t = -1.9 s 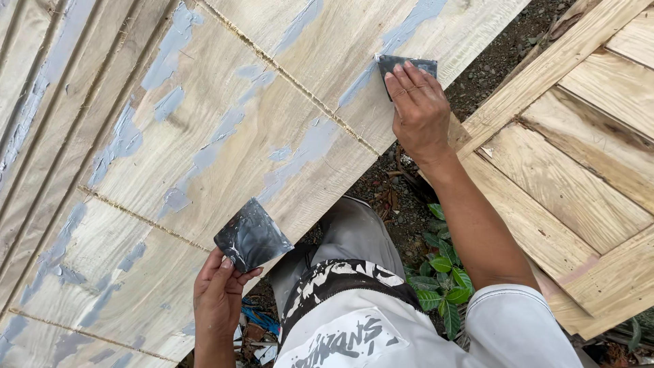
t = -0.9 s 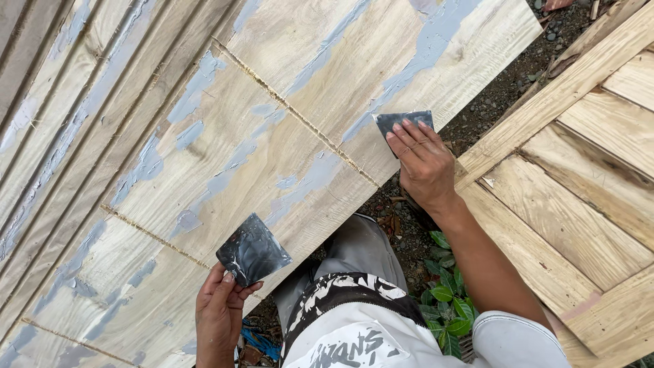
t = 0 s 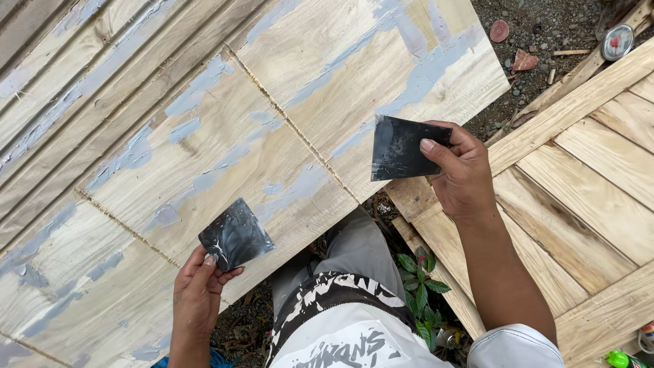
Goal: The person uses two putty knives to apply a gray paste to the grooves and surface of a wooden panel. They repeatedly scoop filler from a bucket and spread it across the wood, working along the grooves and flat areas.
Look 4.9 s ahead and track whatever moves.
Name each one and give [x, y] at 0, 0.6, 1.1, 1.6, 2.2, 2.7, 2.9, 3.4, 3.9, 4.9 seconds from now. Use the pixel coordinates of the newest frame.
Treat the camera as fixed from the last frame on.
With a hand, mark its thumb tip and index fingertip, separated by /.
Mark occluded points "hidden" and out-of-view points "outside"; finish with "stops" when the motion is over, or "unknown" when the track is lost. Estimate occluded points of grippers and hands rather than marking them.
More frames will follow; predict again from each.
dark putty knife with white streaks: [236, 235] [281, 192] [279, 185] [277, 188] [278, 186] [283, 180] [282, 175] [275, 122] [291, 173] [148, 252]
plain dark putty knife: [408, 147] outside outside outside outside outside outside outside [394, 104] [85, 54]
left hand: [212, 259]/[222, 241] [256, 208]/[261, 196] [254, 202]/[260, 192] [253, 205]/[259, 194] [253, 201]/[259, 192] [258, 195]/[262, 185] [258, 192]/[263, 182] [256, 144]/[262, 131] [264, 193]/[273, 174] [116, 266]/[135, 252]
right hand: [426, 143]/[423, 126] outside outside outside outside outside outside outside [413, 93]/[412, 82] [81, 46]/[74, 37]

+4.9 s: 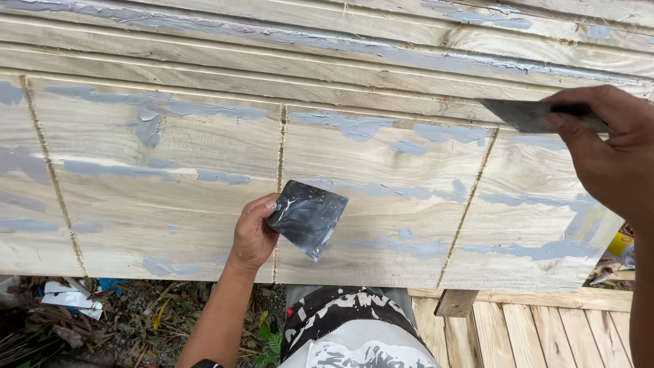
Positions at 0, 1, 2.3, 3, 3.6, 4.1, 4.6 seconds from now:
dark putty knife with white streaks: [308, 217] [311, 180] [268, 189] [257, 192] [262, 194] [252, 192] [254, 177]
plain dark putty knife: [536, 116] hidden [282, 37] [239, 33] [204, 26] [213, 42] [293, 22]
left hand: [269, 205]/[291, 204] [274, 168]/[292, 165] [230, 182]/[251, 175] [220, 189]/[241, 181] [226, 190]/[241, 182] [215, 189]/[231, 179] [219, 177]/[236, 168]

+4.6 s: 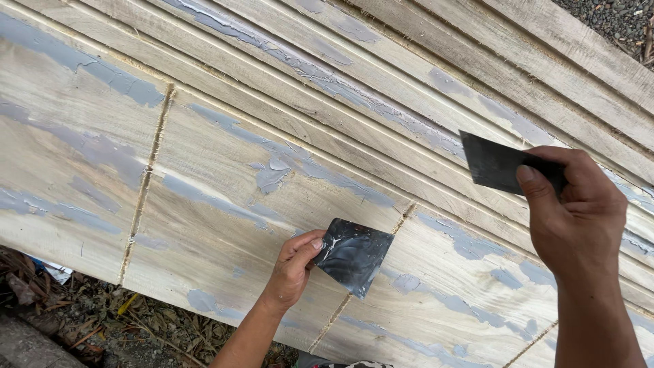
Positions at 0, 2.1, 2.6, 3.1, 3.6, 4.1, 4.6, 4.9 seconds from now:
dark putty knife with white streaks: [353, 256] [341, 250] [376, 315] outside outside [428, 366] outside outside
plain dark putty knife: [506, 166] hidden hidden hidden outside outside outside outside
left hand: [317, 241]/[334, 236] [311, 236]/[324, 236] [346, 305]/[358, 300] outside/[396, 367] outside/[389, 363] [410, 367]/[415, 355] outside outside

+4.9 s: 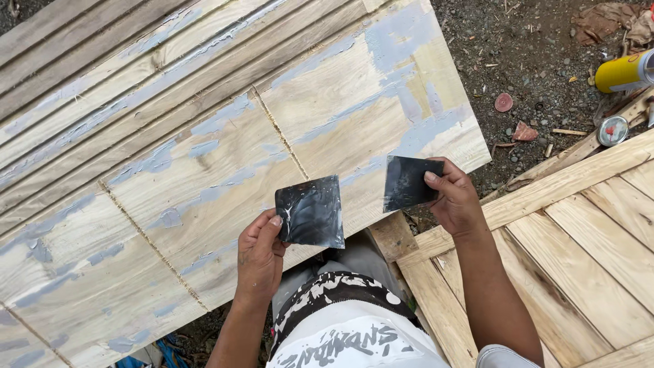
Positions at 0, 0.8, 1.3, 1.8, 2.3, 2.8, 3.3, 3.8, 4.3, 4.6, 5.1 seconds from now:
dark putty knife with white streaks: [310, 212] [294, 299] [412, 282] [566, 253] outside outside outside outside [651, 29] stops
plain dark putty knife: [412, 182] [486, 195] [461, 196] outside outside outside outside outside outside stops
left hand: [275, 219]/[288, 212] [266, 307]/[279, 301] [385, 284]/[394, 277] [549, 262]/[551, 257] outside outside outside outside [649, 13]/[642, 22] stops
right hand: [433, 177]/[429, 167] [491, 206]/[495, 198] [479, 196]/[478, 187] outside outside outside outside outside outside outside [653, 69]/[653, 70]

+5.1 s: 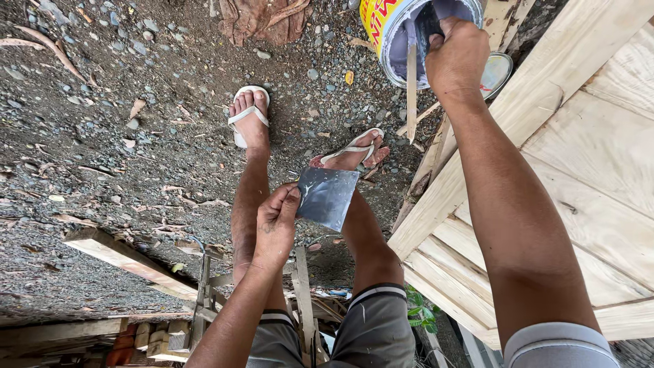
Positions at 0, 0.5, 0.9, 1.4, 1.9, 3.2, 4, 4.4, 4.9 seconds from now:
dark putty knife with white streaks: [326, 197] [330, 194] [331, 193] [335, 191] [339, 179] [390, 185] [290, 140] [342, 99] [399, 62]
plain dark putty knife: [428, 22] [423, 35] [422, 31] [416, 38] [454, 58] [464, 229] [396, 134] [477, 207] [519, 280]
wooden stirring stick: [412, 79] [412, 79] [412, 79] [412, 79] [412, 79] [412, 79] [413, 68] [464, 115] [481, 161]
left hand: [296, 193]/[306, 187] [299, 190]/[311, 184] [302, 188]/[312, 183] [305, 188]/[315, 182] [312, 175]/[319, 170] [354, 191]/[359, 183] [259, 153]/[269, 148] [316, 103]/[323, 97] [370, 63]/[377, 55]
right hand: [434, 36]/[438, 29] [434, 41]/[438, 28] [443, 38]/[436, 24] [436, 47]/[426, 30] [478, 57]/[472, 52] [482, 243]/[479, 240] [417, 126]/[414, 129] [503, 196]/[496, 200] [552, 268]/[540, 259]

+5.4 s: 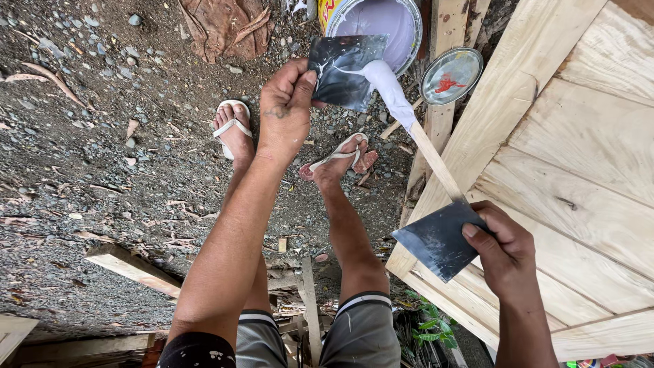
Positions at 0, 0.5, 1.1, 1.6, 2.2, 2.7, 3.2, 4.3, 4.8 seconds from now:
dark putty knife with white streaks: [345, 71] [349, 77] [307, 65] [339, 144] [358, 161] [359, 165] [362, 166] [364, 165] [433, 202]
plain dark putty knife: [441, 239] [439, 247] [396, 152] [471, 167] [450, 111] [450, 110] [453, 112] [449, 117] [533, 268]
wooden stirring stick: [418, 135] [432, 146] [389, 73] stops
left hand: [312, 75]/[318, 64] [316, 79]/[325, 70] [274, 73]/[283, 68] [311, 144]/[320, 136] [338, 161]/[344, 150] [339, 163]/[344, 152] [341, 163]/[347, 152] [344, 162]/[348, 152] [406, 213]/[409, 203]
right hand: [468, 229]/[463, 226] [460, 245]/[464, 242] [419, 143]/[415, 143] [471, 182]/[469, 175] [450, 132]/[456, 122] [450, 128]/[456, 118] [456, 126]/[460, 120] [456, 129]/[458, 123] [547, 283]/[556, 273]

